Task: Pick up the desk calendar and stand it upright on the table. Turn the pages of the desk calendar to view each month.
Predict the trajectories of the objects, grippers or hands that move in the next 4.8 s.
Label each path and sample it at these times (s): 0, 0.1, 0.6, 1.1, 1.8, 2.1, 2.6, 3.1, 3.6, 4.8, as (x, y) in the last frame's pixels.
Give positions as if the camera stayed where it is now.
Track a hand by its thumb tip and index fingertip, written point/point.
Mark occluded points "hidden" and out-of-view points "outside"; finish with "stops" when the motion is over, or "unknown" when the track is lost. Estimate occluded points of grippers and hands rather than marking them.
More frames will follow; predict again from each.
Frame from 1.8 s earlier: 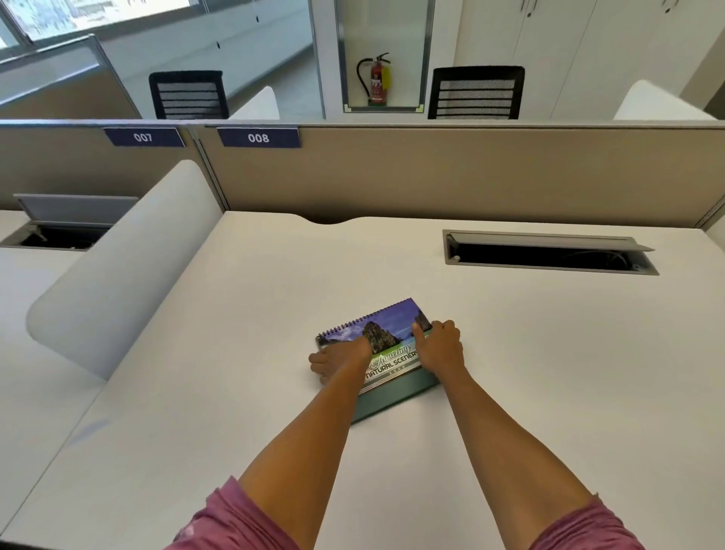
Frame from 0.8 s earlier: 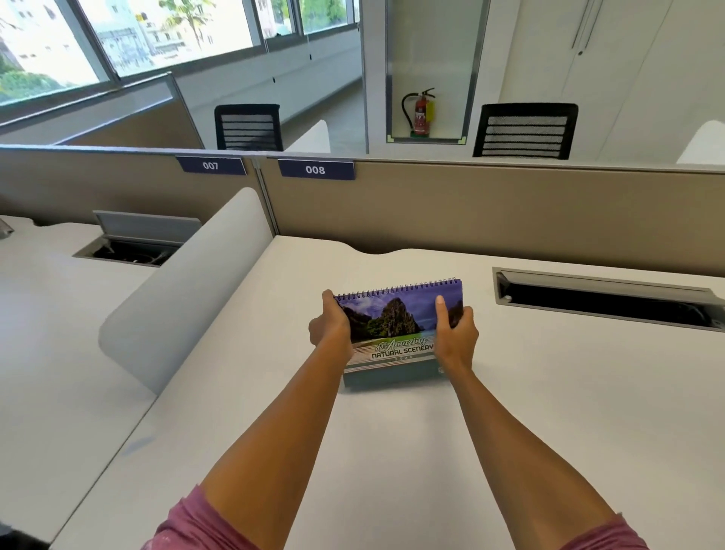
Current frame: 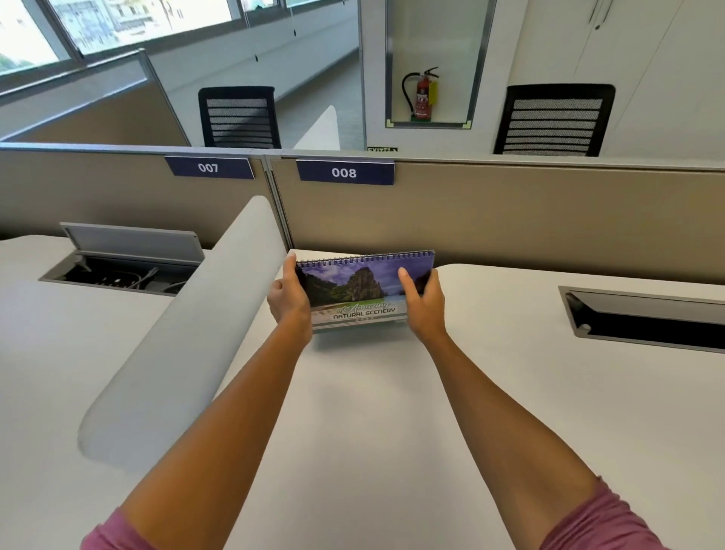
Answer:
spiral-bound desk calendar: (362, 291) (352, 285) (319, 276) (321, 277) (321, 277) (322, 278) (316, 276) (314, 276) (323, 278) (320, 279)
left hand: (290, 257)/(304, 276) (281, 253)/(293, 272) (251, 248)/(267, 267) (280, 297)/(280, 305) (282, 335)/(270, 314) (274, 342)/(267, 317) (274, 340)/(273, 315) stops
right hand: (402, 274)/(409, 273) (389, 266)/(396, 266) (350, 258)/(363, 257) (369, 287)/(382, 281) (373, 305)/(383, 296) (375, 300)/(381, 300) (399, 238)/(363, 248) (386, 185)/(369, 197) (375, 296)/(388, 281) (372, 302)/(371, 301)

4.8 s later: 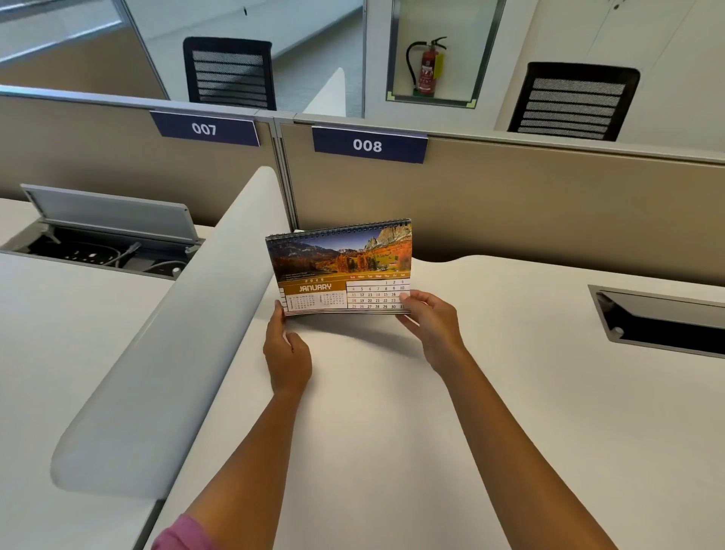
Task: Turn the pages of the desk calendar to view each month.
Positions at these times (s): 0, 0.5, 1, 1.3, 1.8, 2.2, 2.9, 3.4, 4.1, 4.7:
right hand: (402, 298)/(400, 296) (458, 208)/(388, 221) (410, 227)/(419, 227) (390, 294)/(405, 280) (400, 289)/(405, 294) (406, 288)/(399, 292) (470, 210)/(390, 209) (424, 233)/(417, 233) (398, 287)/(410, 278) (404, 290)/(410, 291)

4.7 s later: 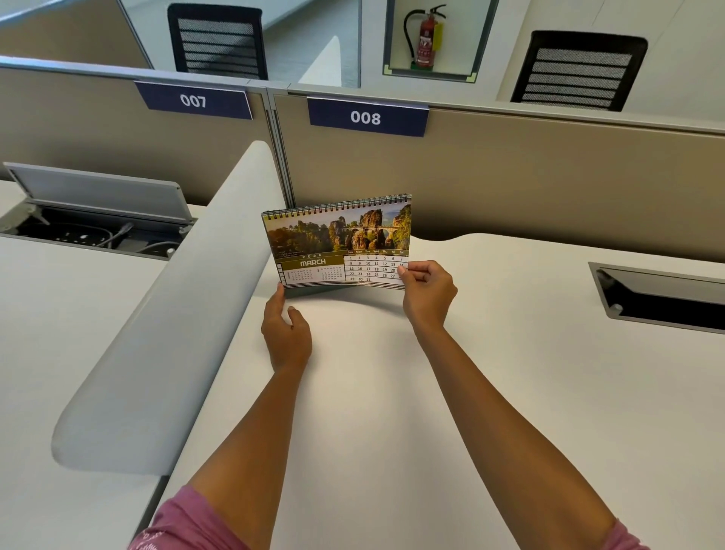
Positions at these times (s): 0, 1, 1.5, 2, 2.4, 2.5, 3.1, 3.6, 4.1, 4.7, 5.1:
right hand: (404, 269)/(410, 269) (459, 232)/(401, 232) (445, 140)/(392, 149) (398, 260)/(409, 253) (394, 271)/(406, 268) (396, 270)/(406, 272) (429, 258)/(404, 258) (457, 187)/(398, 184) (418, 189)/(407, 190) (386, 272)/(401, 257) (393, 271)/(406, 268)

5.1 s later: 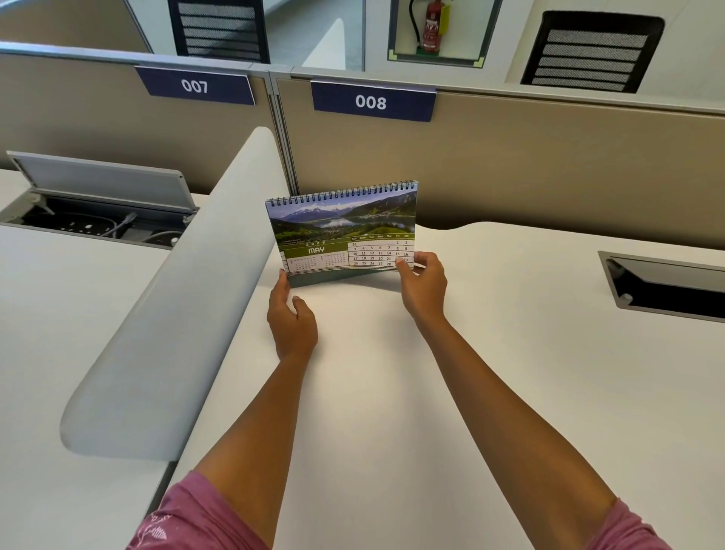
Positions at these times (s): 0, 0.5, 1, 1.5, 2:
right hand: (398, 259)/(412, 257) (409, 250)/(405, 256) (490, 227)/(416, 227) (470, 130)/(405, 139) (374, 173)/(365, 176)

